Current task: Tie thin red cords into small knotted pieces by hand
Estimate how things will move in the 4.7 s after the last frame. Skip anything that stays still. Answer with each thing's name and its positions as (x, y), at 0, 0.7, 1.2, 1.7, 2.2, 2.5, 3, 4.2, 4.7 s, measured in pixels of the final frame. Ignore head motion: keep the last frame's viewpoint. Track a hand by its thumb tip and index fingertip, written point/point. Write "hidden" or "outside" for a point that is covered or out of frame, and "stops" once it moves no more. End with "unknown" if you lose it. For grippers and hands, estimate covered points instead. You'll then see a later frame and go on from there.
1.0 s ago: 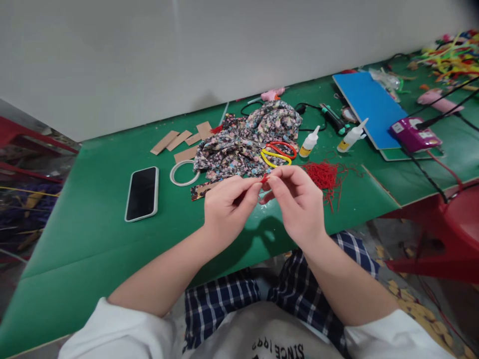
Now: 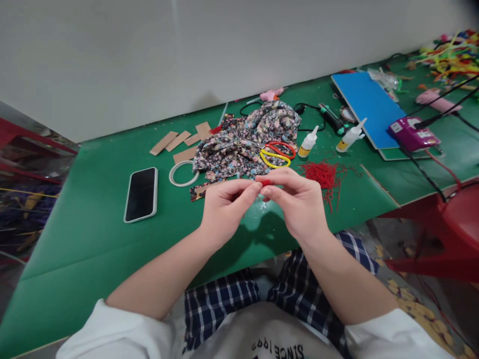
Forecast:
small bundle of thin red cords: (266, 183) (264, 182) (261, 180) (262, 180) (261, 180) (260, 178) (267, 186) (274, 175) (276, 177)
left hand: (259, 185)/(265, 191) (261, 180)/(257, 200) (258, 178)/(256, 195) (260, 178)/(260, 194) (258, 176)/(257, 192) (257, 182)/(261, 191) (263, 188)/(268, 196) (267, 188)/(268, 195) (269, 192)/(270, 199)
right hand: (260, 188)/(261, 179) (256, 197)/(259, 177) (262, 186)/(264, 182) (266, 181)/(266, 182) (269, 180)/(266, 177) (259, 189)/(260, 178) (261, 193)/(265, 184) (282, 157)/(286, 160) (286, 157)/(291, 158)

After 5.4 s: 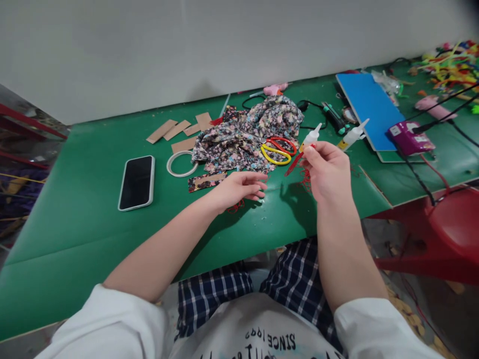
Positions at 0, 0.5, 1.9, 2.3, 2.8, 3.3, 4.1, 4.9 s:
small bundle of thin red cords: (294, 164) (285, 175) (309, 161) (269, 184) (267, 182) (267, 175) (244, 166) (245, 172)
left hand: (264, 187)/(268, 178) (277, 202)/(281, 194) (250, 186)/(250, 191) (263, 174)/(270, 167) (271, 180)/(272, 193) (265, 184)/(266, 185) (243, 153)/(244, 161) (246, 158)/(244, 160)
right hand: (304, 145)/(307, 149) (297, 153)/(300, 157) (319, 146)/(322, 146) (273, 169)/(278, 169) (267, 171)/(273, 171) (273, 164)/(277, 164) (251, 177)/(255, 177) (248, 176)/(248, 180)

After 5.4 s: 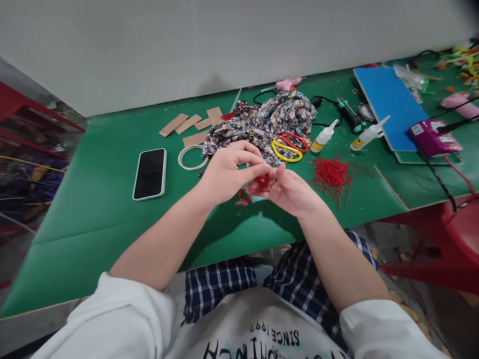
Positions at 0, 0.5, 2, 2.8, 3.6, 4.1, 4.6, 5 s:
small bundle of thin red cords: (264, 181) (261, 174) (261, 175) (260, 178) (268, 190) (265, 177) (263, 170) (264, 166)
left hand: (271, 167)/(268, 171) (264, 164)/(262, 167) (265, 162)/(263, 164) (266, 169)/(264, 170) (275, 184)/(270, 183) (267, 168)/(262, 171) (266, 157)/(265, 172) (267, 172)/(265, 169)
right hand: (278, 166)/(254, 176) (263, 176)/(261, 179) (262, 175)/(265, 174) (279, 166)/(273, 168) (270, 186)/(259, 190) (264, 179)/(260, 188) (265, 176)/(261, 184) (266, 175)/(263, 181)

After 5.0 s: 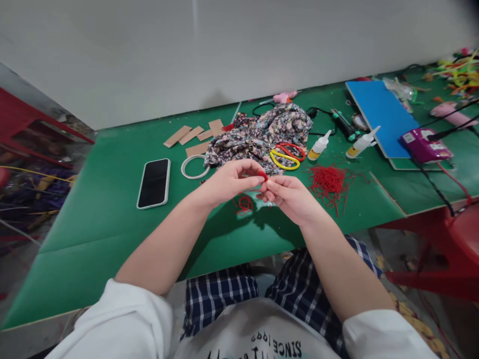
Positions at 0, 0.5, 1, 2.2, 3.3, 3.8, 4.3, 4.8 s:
small bundle of thin red cords: (263, 176) (262, 175) (263, 176) (262, 183) (261, 194) (260, 193) (269, 180) hidden
left hand: (265, 181)/(264, 178) (259, 174)/(262, 173) (258, 175)/(260, 174) (256, 178)/(256, 179) (260, 189)/(260, 192) (267, 183)/(274, 163) (269, 181)/(275, 180) (262, 182)/(259, 187)
right hand: (264, 184)/(262, 190) (263, 181)/(259, 188) (263, 181)/(260, 190) (261, 185)/(259, 192) (264, 186)/(264, 190) (267, 183)/(266, 188) (273, 179)/(272, 184) (267, 182)/(267, 187)

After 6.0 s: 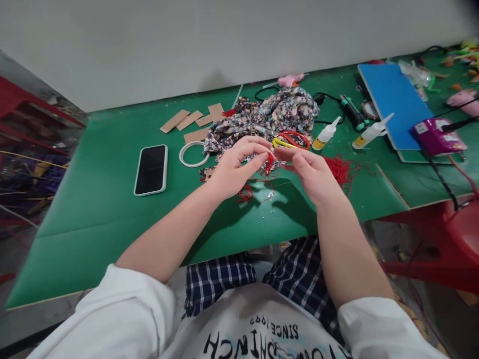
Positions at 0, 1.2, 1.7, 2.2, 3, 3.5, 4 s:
small bundle of thin red cords: (269, 164) (262, 156) (255, 153) (268, 164) (268, 160) (262, 161) (273, 177)
left hand: (267, 155)/(272, 159) (270, 149)/(264, 159) (262, 142)/(261, 153) (268, 158)/(272, 161) (263, 151)/(265, 157) (264, 147)/(267, 153) (277, 167)/(279, 171)
right hand: (286, 156)/(274, 154) (258, 176)/(259, 191) (267, 165)/(261, 164) (264, 166)/(264, 161) (266, 164)/(264, 169) (263, 172)/(258, 175) (275, 173)/(263, 179)

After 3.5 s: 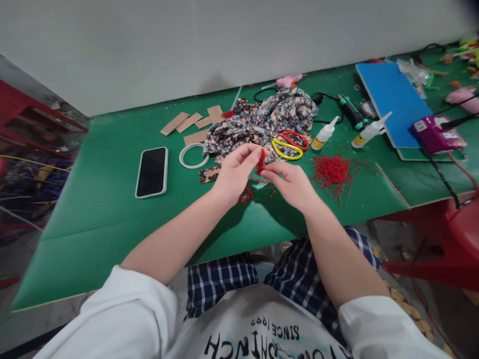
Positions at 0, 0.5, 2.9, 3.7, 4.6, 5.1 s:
small bundle of thin red cords: (261, 162) (272, 177) (229, 183) (233, 186) (240, 187) (254, 196)
small floral fabric scrap: hidden hidden (273, 175) (268, 166) (266, 171) (255, 186)
left hand: (262, 148)/(266, 154) (276, 168)/(278, 172) (233, 170)/(235, 175) (236, 174)/(239, 180) (240, 177)/(244, 183) (252, 191)/(258, 194)
right hand: (262, 173)/(257, 176) (273, 174)/(263, 180) (256, 289)/(258, 285) (271, 167)/(272, 170) (271, 167)/(270, 163) (260, 185)/(258, 187)

